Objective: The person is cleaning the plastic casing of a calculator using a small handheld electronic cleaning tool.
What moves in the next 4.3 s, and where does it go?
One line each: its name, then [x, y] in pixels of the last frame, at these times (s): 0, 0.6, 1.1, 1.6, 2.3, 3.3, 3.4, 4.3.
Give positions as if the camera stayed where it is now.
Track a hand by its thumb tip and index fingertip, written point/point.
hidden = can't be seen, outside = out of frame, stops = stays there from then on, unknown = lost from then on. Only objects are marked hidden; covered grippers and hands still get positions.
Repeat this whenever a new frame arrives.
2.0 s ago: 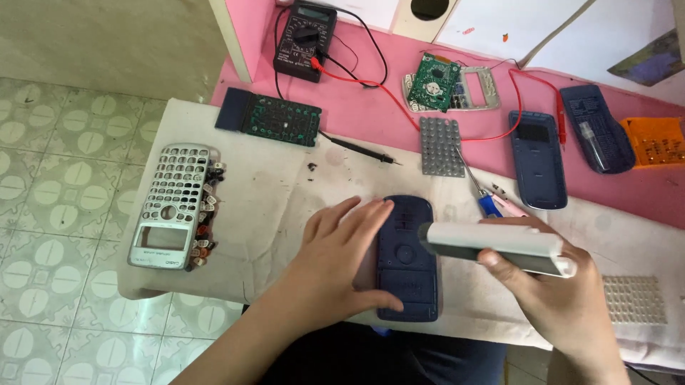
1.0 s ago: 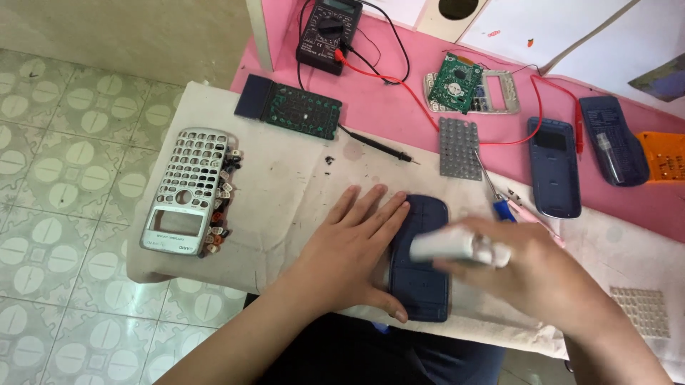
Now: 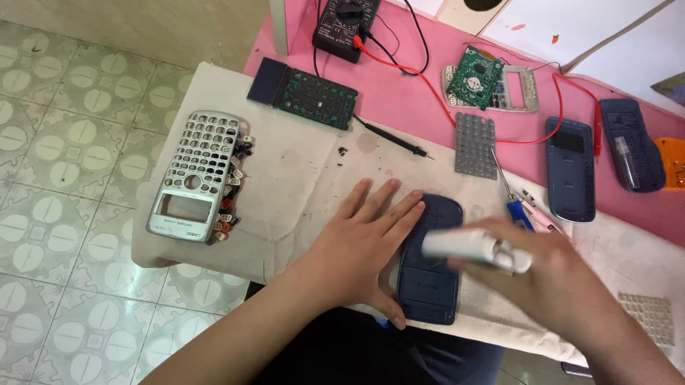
navy calculator back casing with ribbed interior: [431, 260] [431, 262] [432, 261] [439, 253] [445, 251] [453, 249] [453, 250] [458, 234]
white handheld cleaning brush: [473, 248] [463, 255] [460, 269] [496, 285] [472, 276] [499, 281] [501, 281] [524, 235]
left hand: [397, 332]/[419, 205] [397, 336]/[417, 196] [399, 333]/[417, 198] [427, 334]/[411, 206] [435, 321]/[416, 209] [419, 263]/[449, 186] [418, 263]/[444, 190] [430, 284]/[427, 211]
right hand: [458, 275]/[453, 238] [450, 284]/[436, 237] [441, 299]/[432, 269] [472, 286]/[514, 292] [457, 287]/[476, 271] [474, 291]/[476, 257] [474, 291]/[474, 255] [495, 240]/[529, 222]

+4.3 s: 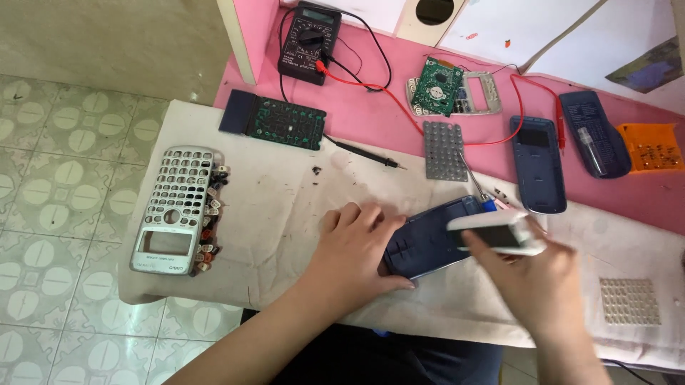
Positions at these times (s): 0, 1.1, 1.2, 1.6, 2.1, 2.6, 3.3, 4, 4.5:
white handheld cleaning brush: [493, 232] [431, 245] [466, 211] [493, 221] [447, 248] [493, 198] [473, 201] [484, 220] [451, 256]
right hand: [467, 241]/[497, 220] [408, 258]/[431, 236] [440, 220]/[461, 201] [465, 229]/[491, 225] [420, 255]/[457, 247] [471, 205]/[497, 220] [447, 212]/[488, 221] [457, 228]/[488, 232] [426, 271]/[455, 255]

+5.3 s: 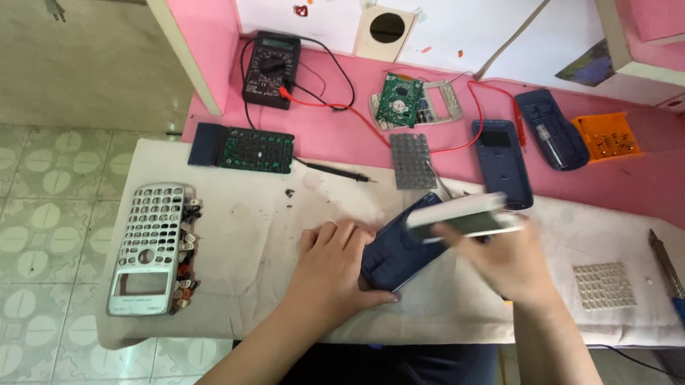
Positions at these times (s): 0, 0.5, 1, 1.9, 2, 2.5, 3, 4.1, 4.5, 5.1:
navy calculator back casing with ribbed interior: [408, 243] [403, 256] [408, 258] [406, 258] stops
white handheld cleaning brush: [461, 219] [564, 257] [555, 265] [544, 257] [534, 249] [478, 253] [488, 250] [471, 261] [465, 257] [490, 250]
left hand: [396, 304]/[369, 244] [359, 285]/[378, 219] [390, 286]/[381, 219] [388, 286]/[381, 220] [388, 286]/[380, 221] [385, 286]/[378, 220] [383, 286]/[377, 220] [384, 296]/[375, 227] stops
right hand: [442, 229]/[446, 209] [637, 235]/[562, 212] [619, 235]/[580, 223] [633, 235]/[561, 213] [602, 228]/[561, 213] [465, 253]/[485, 224] [459, 256]/[463, 232] [451, 275]/[430, 250] [426, 267]/[420, 258] [454, 253]/[472, 232]

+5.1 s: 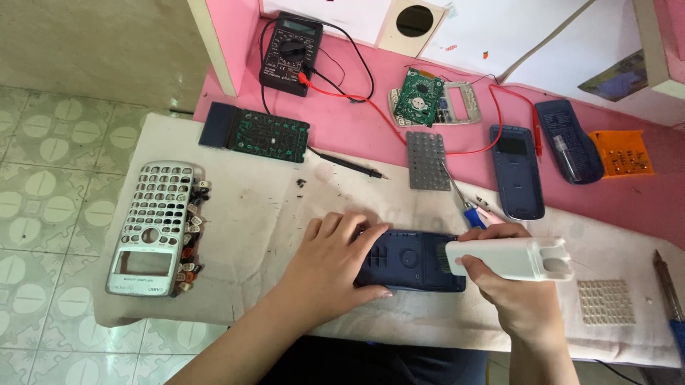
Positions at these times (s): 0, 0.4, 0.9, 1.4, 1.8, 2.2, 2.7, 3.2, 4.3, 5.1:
navy calculator back casing with ribbed interior: [410, 260] [410, 259] [412, 260] [410, 261] [411, 261] [410, 261] [412, 261] [422, 260] [445, 270] [405, 253]
white handheld cleaning brush: [503, 259] [481, 255] [483, 249] [474, 253] [459, 254] [451, 262] [460, 248] [544, 262] [593, 295] [518, 293]
left hand: [388, 297]/[384, 227] [390, 298]/[385, 227] [392, 297]/[387, 226] [384, 302]/[388, 229] [387, 304]/[387, 230] [389, 302]/[386, 230] [390, 301]/[388, 230] [405, 308]/[400, 217] [495, 294]/[521, 240] [441, 187]/[482, 217]
right hand: [465, 259]/[485, 239] [448, 251]/[446, 236] [447, 253]/[444, 238] [433, 253]/[433, 240] [423, 258]/[416, 245] [428, 281]/[410, 268] [423, 262]/[417, 244] [587, 263]/[518, 233] [560, 286]/[571, 267] [544, 300]/[548, 285]

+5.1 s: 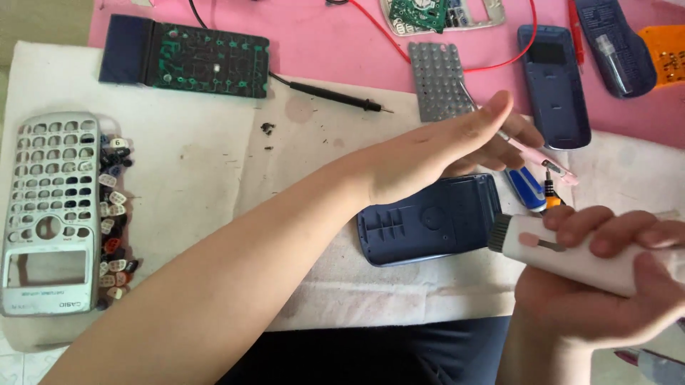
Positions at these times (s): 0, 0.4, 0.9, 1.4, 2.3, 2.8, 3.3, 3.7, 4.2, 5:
navy calculator back casing with ribbed interior: [430, 219] [452, 241] [466, 251] [504, 242] [556, 162] [658, 193] [649, 183] [619, 179] [652, 191] [621, 181]
white handheld cleaning brush: [594, 257] [603, 259] [624, 272] outside [486, 270] [488, 291] [481, 283] [539, 283] [507, 285] [471, 282]
left hand: [498, 97]/[545, 150] [481, 39]/[566, 136] [539, 189]/[543, 175] [531, 111]/[559, 179] [539, 89]/[620, 90] outside/[671, 157] [675, 147]/[665, 162] [619, 127]/[634, 162] [680, 163]/[664, 164] [649, 127]/[643, 163]
right hand: [644, 264]/[644, 242] [639, 257]/[629, 244] [671, 283]/[650, 257] outside [504, 277]/[491, 210] [512, 268]/[441, 234] [478, 231]/[458, 304] [554, 232]/[502, 287] [518, 246]/[476, 291] [467, 237]/[446, 278]

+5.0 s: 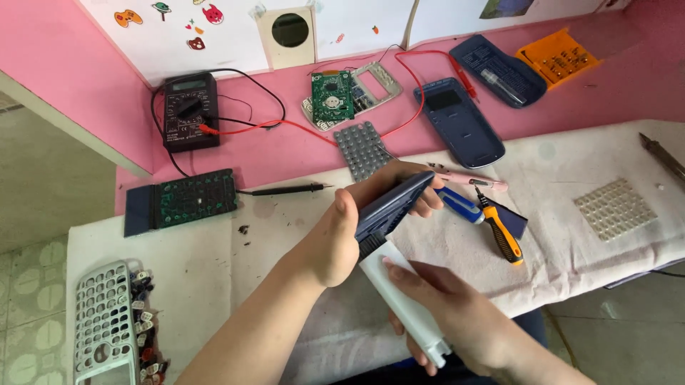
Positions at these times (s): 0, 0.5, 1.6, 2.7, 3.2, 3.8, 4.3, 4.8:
navy calculator back casing with ribbed interior: [392, 210] [395, 208] [381, 203] [355, 197] [363, 196] [372, 199] stops
white handheld cleaning brush: [404, 298] [431, 283] [415, 256] [410, 237] [407, 203] [408, 207] [423, 186] [399, 263]
left hand: [338, 195]/[436, 184] [332, 194]/[438, 180] [322, 177]/[423, 162] [289, 164]/[389, 142] [295, 171]/[396, 142] [305, 182]/[403, 146] [298, 176]/[395, 136] [289, 184]/[394, 147]
right hand: [387, 264]/[387, 302] [418, 246]/[417, 295] [402, 270]/[420, 262] [403, 253]/[429, 246] [399, 224]/[414, 170] [405, 231]/[426, 175] [413, 205]/[434, 193] [389, 281]/[400, 249]

